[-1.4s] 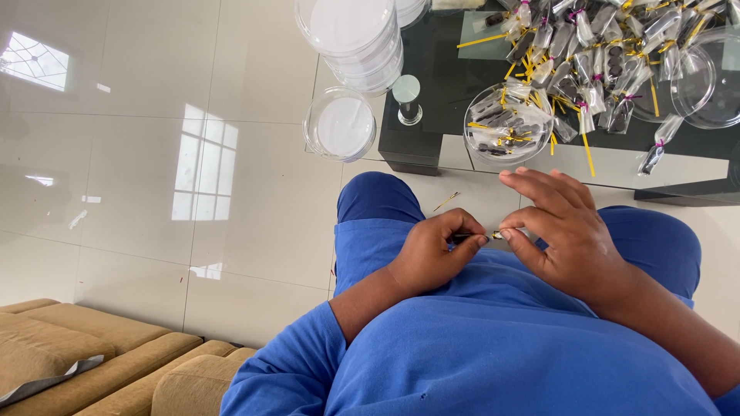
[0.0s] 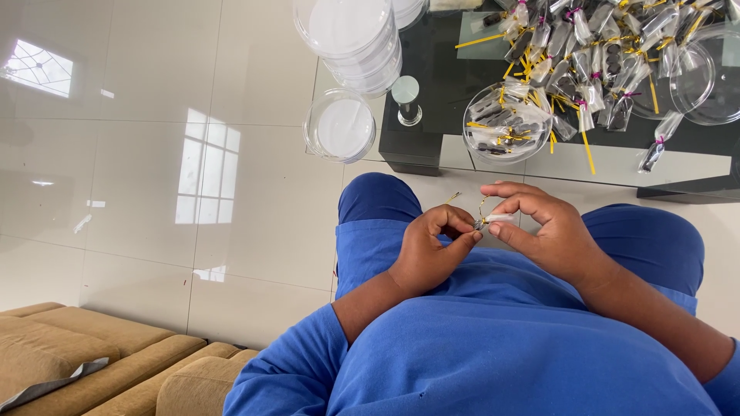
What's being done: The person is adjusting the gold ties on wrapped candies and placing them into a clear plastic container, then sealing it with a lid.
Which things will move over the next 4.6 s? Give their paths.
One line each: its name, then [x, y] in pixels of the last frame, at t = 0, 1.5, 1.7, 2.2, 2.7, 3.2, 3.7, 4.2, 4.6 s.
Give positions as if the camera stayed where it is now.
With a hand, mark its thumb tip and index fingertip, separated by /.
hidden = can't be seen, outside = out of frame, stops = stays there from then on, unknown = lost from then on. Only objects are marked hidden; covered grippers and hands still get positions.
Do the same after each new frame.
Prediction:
wrapped dark candy with gold tie: [483, 223] [488, 229] [487, 229] [496, 249] [510, 272] [489, 216] [485, 218] [493, 223] [486, 227]
left hand: [478, 232]/[470, 231] [479, 228]/[494, 224] [476, 228]/[490, 224] [485, 250]/[500, 248] [497, 277]/[514, 274] [485, 222]/[492, 216] [482, 218]/[487, 214] [494, 228]/[494, 224] [486, 218]/[495, 225]
right hand: [490, 225]/[491, 221] [497, 231]/[495, 228] [495, 230]/[493, 227] [507, 245]/[499, 244] [522, 263]/[512, 263] [511, 235]/[502, 238] [524, 224]/[514, 202] [506, 227]/[505, 224] [506, 231]/[500, 230]

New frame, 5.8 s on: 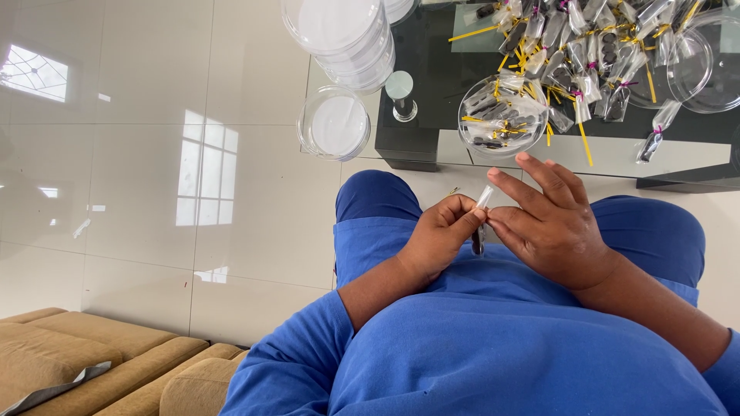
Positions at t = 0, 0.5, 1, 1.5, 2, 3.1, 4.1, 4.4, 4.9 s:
wrapped dark candy with gold tie: [480, 216] [497, 226] [492, 221] [500, 226] [493, 230] [492, 227] [465, 220] [513, 153] [506, 131]
left hand: [483, 211]/[482, 220] [486, 221]/[496, 221] [496, 236]/[493, 221] [483, 216]/[489, 209] [478, 208]/[491, 243] [477, 226]/[484, 224] [463, 213]/[456, 223] [424, 205]/[432, 193] [421, 239]/[421, 224]
right hand: [488, 212]/[494, 212] [501, 226]/[501, 231] [495, 226]/[499, 229] [499, 230]/[500, 230] [499, 222]/[502, 224] [493, 230]/[493, 234] [480, 234]/[483, 231] [524, 165]/[530, 159] [520, 138]/[523, 137]

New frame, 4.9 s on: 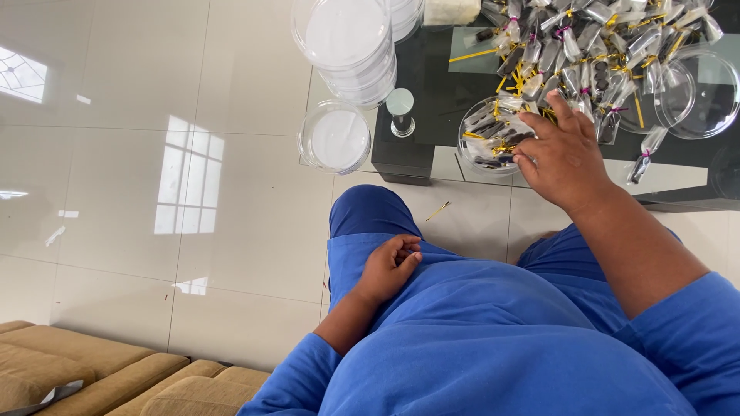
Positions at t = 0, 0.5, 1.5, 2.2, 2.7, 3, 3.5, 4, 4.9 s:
wrapped dark candy with gold tie: hidden hidden hidden hidden hidden [632, 30] [633, 37] [626, 49] [504, 226]
left hand: [419, 255]/[420, 240] [421, 251]/[422, 237] [419, 248]/[423, 235] [419, 247]/[423, 234] [417, 245]/[422, 235] [416, 241]/[420, 235] [415, 240]/[419, 236] [416, 241]/[420, 236] [487, 222]/[504, 213]
right hand: [518, 158]/[520, 157] [518, 160]/[524, 157] [515, 131]/[520, 129] [538, 135]/[532, 131] [610, 83]/[608, 75] [626, 41]/[627, 20] [632, 35]/[632, 34] [646, 35]/[649, 41] [532, 207]/[523, 206]

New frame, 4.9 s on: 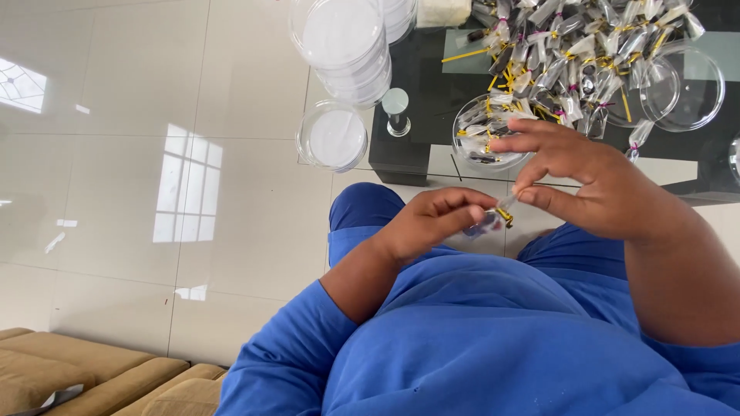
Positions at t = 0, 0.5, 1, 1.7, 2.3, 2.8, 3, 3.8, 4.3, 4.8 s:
wrapped dark candy with gold tie: [497, 215] [477, 204] [473, 203] [444, 199] [452, 206] [448, 203] [467, 180] [536, 91] hidden hidden
left hand: [481, 212]/[498, 204] [474, 206]/[475, 194] [464, 203]/[468, 197] [440, 194]/[441, 195] [451, 205]/[452, 198] [450, 205]/[447, 197] [449, 208]/[442, 186] [414, 229]/[413, 212] [507, 154]/[498, 96] [508, 154]/[496, 109]
right hand: [524, 194]/[515, 194] [493, 200]/[479, 207] [483, 209]/[485, 211] [472, 220]/[476, 222] [468, 217]/[468, 205] [465, 213]/[469, 200] [486, 187]/[487, 180] [542, 104]/[531, 81] [509, 123]/[499, 101] [507, 144]/[504, 111]

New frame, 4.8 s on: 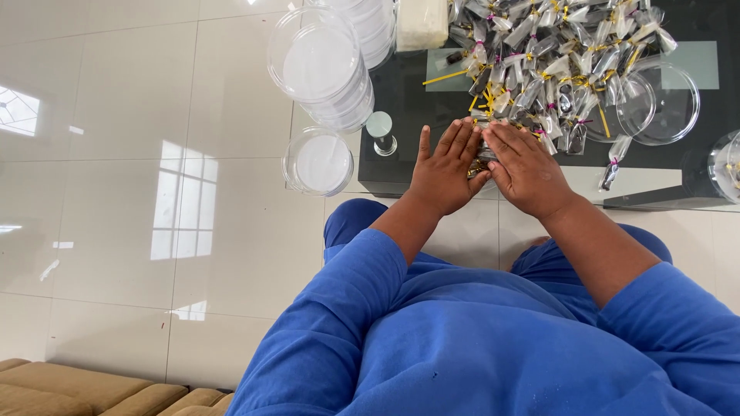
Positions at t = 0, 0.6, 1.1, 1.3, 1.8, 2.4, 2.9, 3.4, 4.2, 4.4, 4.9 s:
round clear plastic lid: [658, 104] [658, 104] [658, 104] [658, 104] [658, 104] [658, 104] [658, 104] [658, 104] [674, 86] [677, 67] [477, 149]
left hand: [491, 174]/[477, 131] [482, 173]/[480, 132] [489, 172]/[480, 132] [489, 173]/[480, 131] [490, 174]/[482, 134] [487, 174]/[483, 132] [484, 174]/[482, 135] [483, 175]/[481, 135] [481, 190]/[475, 146] [473, 202]/[459, 156] [415, 241]/[398, 201]
right hand: [489, 165]/[484, 133] [475, 174]/[486, 134] [483, 149]/[484, 118] [476, 146]/[475, 123] [471, 143]/[476, 126] [497, 165]/[500, 139] [516, 157]/[525, 121] [615, 114]/[675, 75] [634, 100]/[698, 70] [628, 91]/[719, 50] [453, 190]/[471, 123]

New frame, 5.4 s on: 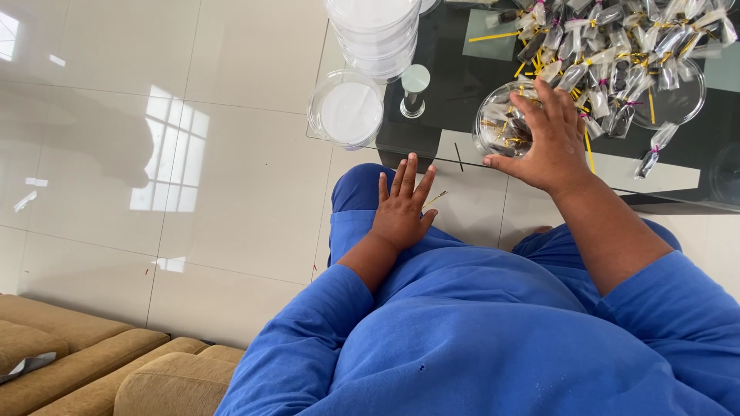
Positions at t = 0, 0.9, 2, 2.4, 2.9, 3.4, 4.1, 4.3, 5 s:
round clear plastic container of candies: [516, 122] [516, 122] [498, 135] [480, 161] [501, 163] [518, 175] [515, 177] [510, 178] [499, 189]
round clear plastic lid: [518, 118] [518, 118] [502, 132] [487, 157] [512, 162] [527, 183] [530, 184] [525, 184] [517, 197]
left hand: [434, 211]/[433, 167] [434, 213]/[433, 168] [457, 159]/[448, 137] [436, 135]/[472, 142] [440, 131]/[496, 100] [451, 163]/[510, 99] [455, 163]/[507, 100] [455, 177]/[498, 100] [466, 240]/[472, 119]
right hand: [486, 163]/[512, 97] [483, 166]/[509, 97] [473, 179]/[492, 112] [465, 212]/[483, 131] [487, 250]/[517, 137] [504, 274]/[560, 145] [505, 272]/[550, 146] [502, 275]/[550, 145] [507, 270]/[554, 148]

